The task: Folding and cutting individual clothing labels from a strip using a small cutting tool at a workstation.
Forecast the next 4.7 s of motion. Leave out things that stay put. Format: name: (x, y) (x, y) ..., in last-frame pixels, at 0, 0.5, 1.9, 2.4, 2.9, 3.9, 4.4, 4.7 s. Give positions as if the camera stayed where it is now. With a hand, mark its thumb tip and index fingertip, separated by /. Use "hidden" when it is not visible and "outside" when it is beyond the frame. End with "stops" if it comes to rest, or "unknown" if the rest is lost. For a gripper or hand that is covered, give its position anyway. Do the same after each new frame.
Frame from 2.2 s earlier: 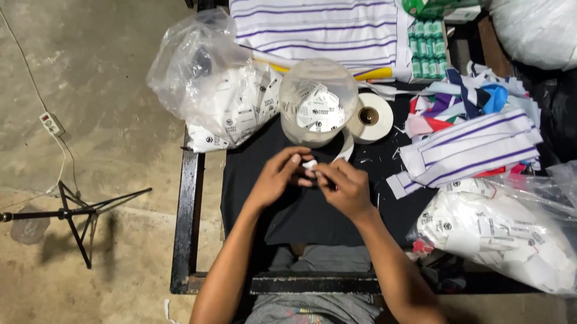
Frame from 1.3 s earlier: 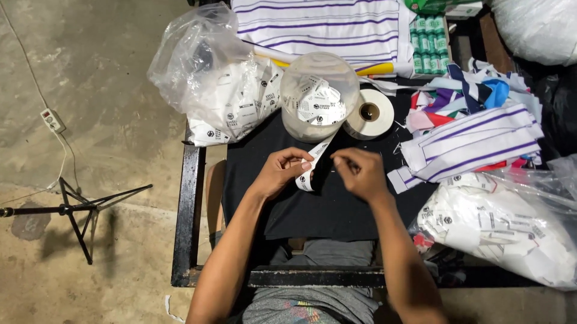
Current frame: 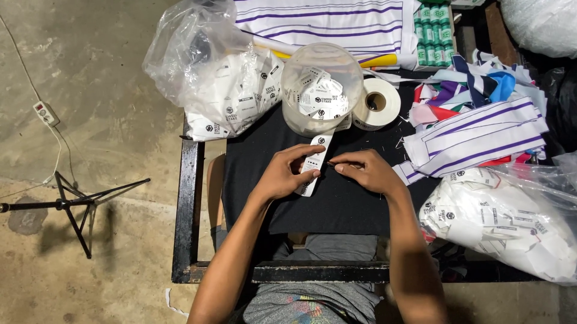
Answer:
right hand: (336, 167)/(327, 162) (333, 164)/(325, 159) (334, 165)/(323, 161) (331, 162)/(320, 158) (332, 164)/(322, 160) (329, 163)/(318, 159) stops

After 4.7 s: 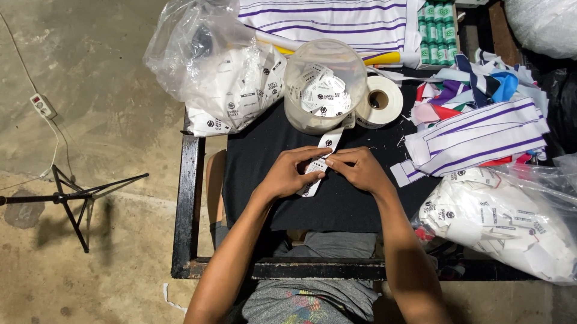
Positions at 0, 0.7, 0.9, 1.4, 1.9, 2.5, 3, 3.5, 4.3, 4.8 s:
single white printed clothing label: (314, 176) (313, 177) (313, 177) (312, 176) (309, 167) (308, 151) (298, 144) (311, 153) (309, 160) (307, 169)
green and red thread snips: (334, 159) (334, 159) (335, 159) (340, 161) (331, 163) (353, 153) (334, 156) (348, 150) (340, 160) (337, 164)
white label strip trailing from roll: (331, 140) (330, 140) (331, 141) (333, 139) (355, 134) stops
left hand: (323, 176)/(331, 152) (322, 176)/(331, 151) (322, 178)/(330, 152) (318, 177)/(323, 147) (310, 155)/(303, 131) (307, 144)/(302, 133) (301, 139)/(295, 131) (294, 150)/(294, 145) (312, 159)/(314, 150) (320, 162)/(321, 158)
right hand: (329, 161)/(317, 158) (327, 160)/(316, 161) (328, 160)/(317, 160) (335, 162)/(324, 159) (320, 178)/(312, 169) (327, 155)/(330, 148) (308, 165)/(315, 144) (323, 153)/(325, 144) (323, 165)/(320, 155) (322, 166)/(321, 165)

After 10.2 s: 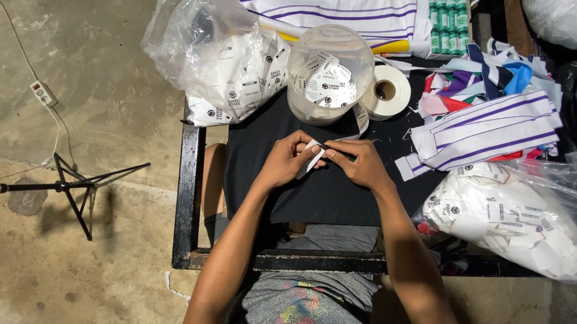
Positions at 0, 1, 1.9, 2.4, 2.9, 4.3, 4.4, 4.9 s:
right hand: (328, 150)/(319, 141) (327, 150)/(319, 140) (326, 149)/(317, 139) (327, 148)/(318, 138) (325, 150)/(316, 141) (324, 151)/(322, 149) stops

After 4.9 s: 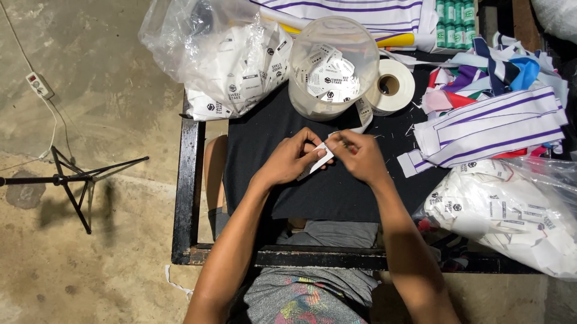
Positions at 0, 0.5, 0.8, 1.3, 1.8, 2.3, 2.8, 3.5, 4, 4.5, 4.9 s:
single white printed clothing label: (319, 157) (317, 156) (315, 149) (317, 151) (317, 157) (315, 157) (314, 152) (314, 147) (323, 142) (321, 147) (320, 114)
green and red thread snips: (347, 145) (345, 145) (343, 147) (341, 148) (339, 146) (339, 146) (350, 147) (335, 169) stops
left hand: (324, 155)/(322, 147) (324, 150)/(322, 146) (320, 140)/(320, 138) (321, 143)/(321, 141) (323, 148)/(323, 146) (322, 147)/(322, 146) (319, 141)/(320, 140) (314, 136)/(315, 131) (321, 145)/(319, 138) (324, 159)/(325, 141) (320, 102)/(323, 98)
right hand: (328, 145)/(328, 146) (331, 143)/(327, 135) (330, 146)/(330, 140) (328, 147)/(327, 141) (326, 145)/(322, 140) (324, 145)/(321, 140) (336, 144)/(335, 138) (330, 156)/(324, 155) (337, 138)/(333, 135) (327, 149)/(325, 155) (362, 144)/(358, 142)

